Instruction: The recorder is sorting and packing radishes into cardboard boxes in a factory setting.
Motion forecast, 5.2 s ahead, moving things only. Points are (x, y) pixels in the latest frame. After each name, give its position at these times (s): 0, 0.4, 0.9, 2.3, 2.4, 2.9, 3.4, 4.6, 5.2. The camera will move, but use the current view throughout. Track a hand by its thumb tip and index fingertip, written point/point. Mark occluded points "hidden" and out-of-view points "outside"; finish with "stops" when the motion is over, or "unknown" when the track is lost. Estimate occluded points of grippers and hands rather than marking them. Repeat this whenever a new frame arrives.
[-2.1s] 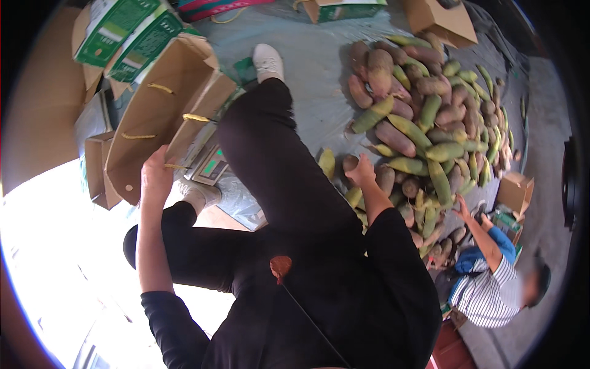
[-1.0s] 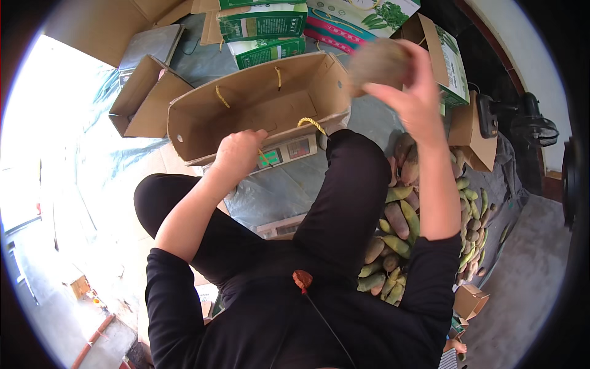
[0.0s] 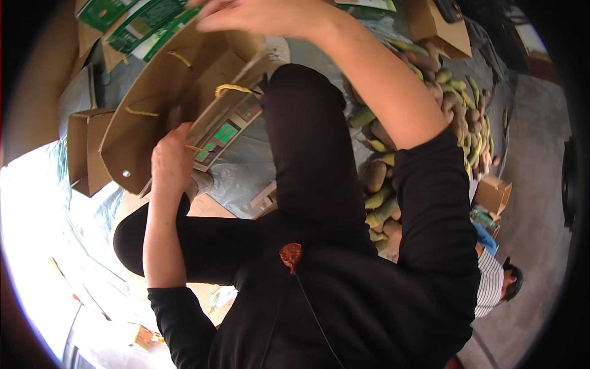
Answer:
green radish: hidden hidden (354, 191) (211, 63) (219, 79) (231, 75) stops
left hand: (186, 142)/(192, 124) (188, 138)/(191, 122) (195, 136)/(199, 118) (116, 221)/(122, 220) (118, 216)/(126, 220) (125, 225)/(129, 233) (123, 231)/(127, 236) (123, 226)/(126, 230) (126, 212)/(132, 216)
right hand: (220, 37)/(209, 11) (358, 149)/(364, 146) (346, 191)/(355, 188) (203, 56)/(197, 36) (209, 63)/(207, 46) outside (352, 20)/(352, 17) (354, 74)/(351, 70) (319, 79)/(315, 75)

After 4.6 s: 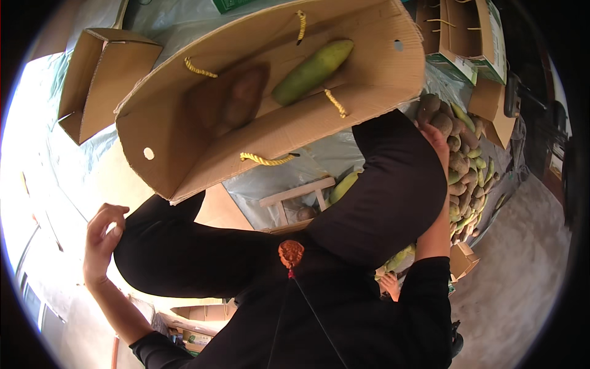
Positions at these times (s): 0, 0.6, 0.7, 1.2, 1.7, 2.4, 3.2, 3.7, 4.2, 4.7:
green radish with a long root: (449, 192) (449, 192) (449, 192) (449, 192) (449, 192) (405, 158) (413, 159) (437, 163) (427, 73) (218, 77)
left hand: (124, 228)/(124, 228) (129, 208)/(134, 211) (127, 212)/(132, 214) (126, 203)/(130, 203) (102, 199)/(106, 190) (125, 218)/(121, 202) (179, 194)/(170, 176) (209, 196)/(190, 171) (216, 197)/(196, 164) (205, 201)/(187, 165)
right hand: (422, 132)/(419, 124) (394, 123)/(391, 116) (389, 122)/(385, 115) (396, 154)/(392, 154) (362, 184)/(365, 178) (407, 158)/(413, 157) (416, 151)/(424, 149) (435, 159)/(448, 155) (484, 115)/(512, 84) (379, 57)/(376, 23)

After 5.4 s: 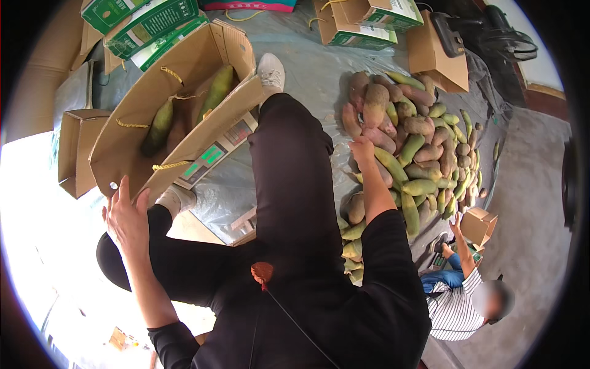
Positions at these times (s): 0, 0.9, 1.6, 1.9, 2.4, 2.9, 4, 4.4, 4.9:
reddish-brown radish: (351, 121) (330, 115) (291, 30) (194, 68) (195, 92) stops
thick green radish: (419, 187) (419, 187) (419, 187) (419, 187) (419, 187) (419, 187) (419, 189) (395, 138) (225, 53)
left hand: (142, 193)/(122, 181) (144, 187)/(122, 183) (147, 186)/(130, 183) (148, 190)/(132, 186) (136, 188)/(121, 179) (121, 178)/(110, 168) (125, 171)/(115, 163) (131, 174)/(121, 166) (151, 193)/(151, 170)
right hand: (347, 142)/(350, 138) (325, 126)/(341, 119) (291, 58)/(294, 16) (206, 73)/(175, 46) (312, 112)/(316, 111) (336, 185)/(337, 186) (411, 183)/(405, 183) (392, 159)/(386, 157) (302, 75)/(294, 76)

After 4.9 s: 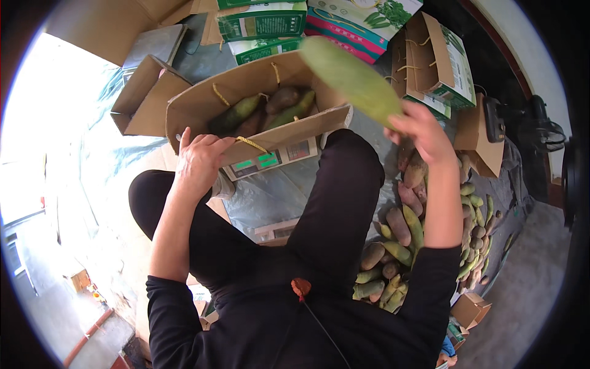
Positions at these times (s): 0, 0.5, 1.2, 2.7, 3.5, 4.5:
thick green radish: (350, 79) (248, 120) stops
long green radish: (426, 272) (426, 272) (426, 267) (413, 192) (282, 115) (282, 115)
left hand: (220, 158)/(231, 139) (210, 153)/(224, 136) (209, 131)/(212, 117) (223, 152)/(233, 151) (215, 151)/(228, 145) (210, 126)/(211, 119)
right hand: (392, 119)/(382, 118) (309, 85)/(311, 76) (416, 263)/(424, 261) (418, 219)/(421, 204) (370, 105)/(379, 88) (395, 284)/(389, 281)

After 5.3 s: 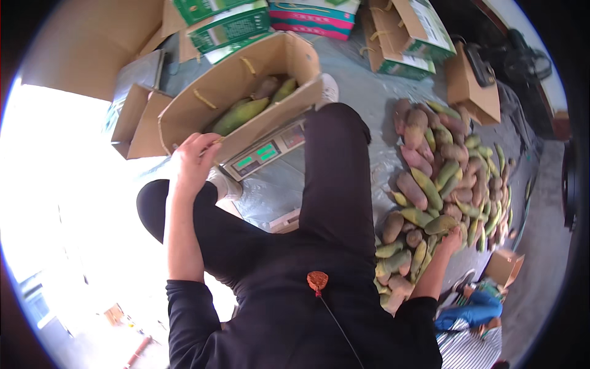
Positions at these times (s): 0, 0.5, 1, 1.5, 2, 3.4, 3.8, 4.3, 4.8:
pale green radish: (442, 224) (417, 92) (293, 68) (267, 91) stops
long green radish: (389, 247) (389, 247) (389, 247) (389, 247) (389, 247) (389, 247) (397, 229) (407, 203) (331, 59)
left hand: (217, 146)/(216, 138) (211, 150)/(211, 141) (212, 149)/(212, 142) (209, 147)/(209, 138) (196, 138)/(198, 128) (182, 130)/(184, 121) (191, 135)/(192, 125) (212, 149)/(215, 138) (210, 149)/(211, 145)
right hand: (457, 224)/(452, 225) (467, 107)/(453, 108) (303, 24)/(306, 46) (282, 66)/(283, 60) (412, 165)/(412, 162) (370, 251)/(369, 250) (381, 240)/(385, 241) (425, 201)/(424, 204) (413, 51)/(399, 46)

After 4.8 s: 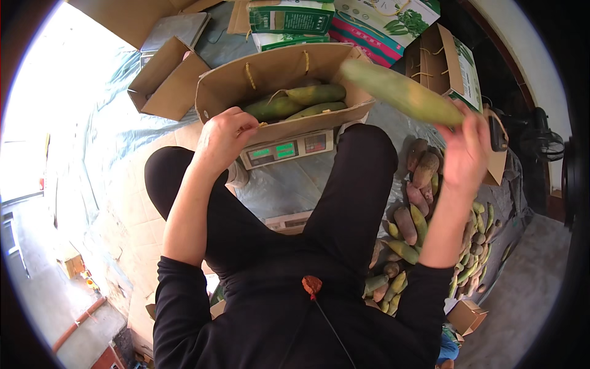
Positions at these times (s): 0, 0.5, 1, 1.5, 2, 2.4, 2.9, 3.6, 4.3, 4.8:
long green radish: (402, 93) (267, 90) stops
green radish with a yellow tip: (369, 285) (369, 285) (369, 285) (364, 283) (371, 278) (388, 244) (434, 135) (461, 151) (403, 258) (387, 234)
left hand: (251, 131)/(253, 127) (255, 131)/(254, 125) (237, 110)/(239, 105) (226, 99)/(229, 94) (241, 110)/(243, 105) (248, 107)/(248, 102) (247, 108)/(247, 103) (224, 105)/(228, 100) (252, 105)/(256, 99) (242, 115)/(242, 105)
right hand: (470, 117)/(460, 108) (390, 98)/(384, 90) (415, 246)/(414, 244) (368, 281)/(378, 283) (364, 278)/(377, 283) (381, 249)/(394, 243) (430, 141)/(452, 119) (457, 139)/(478, 125) (402, 277)/(401, 270) (394, 232)/(385, 237)

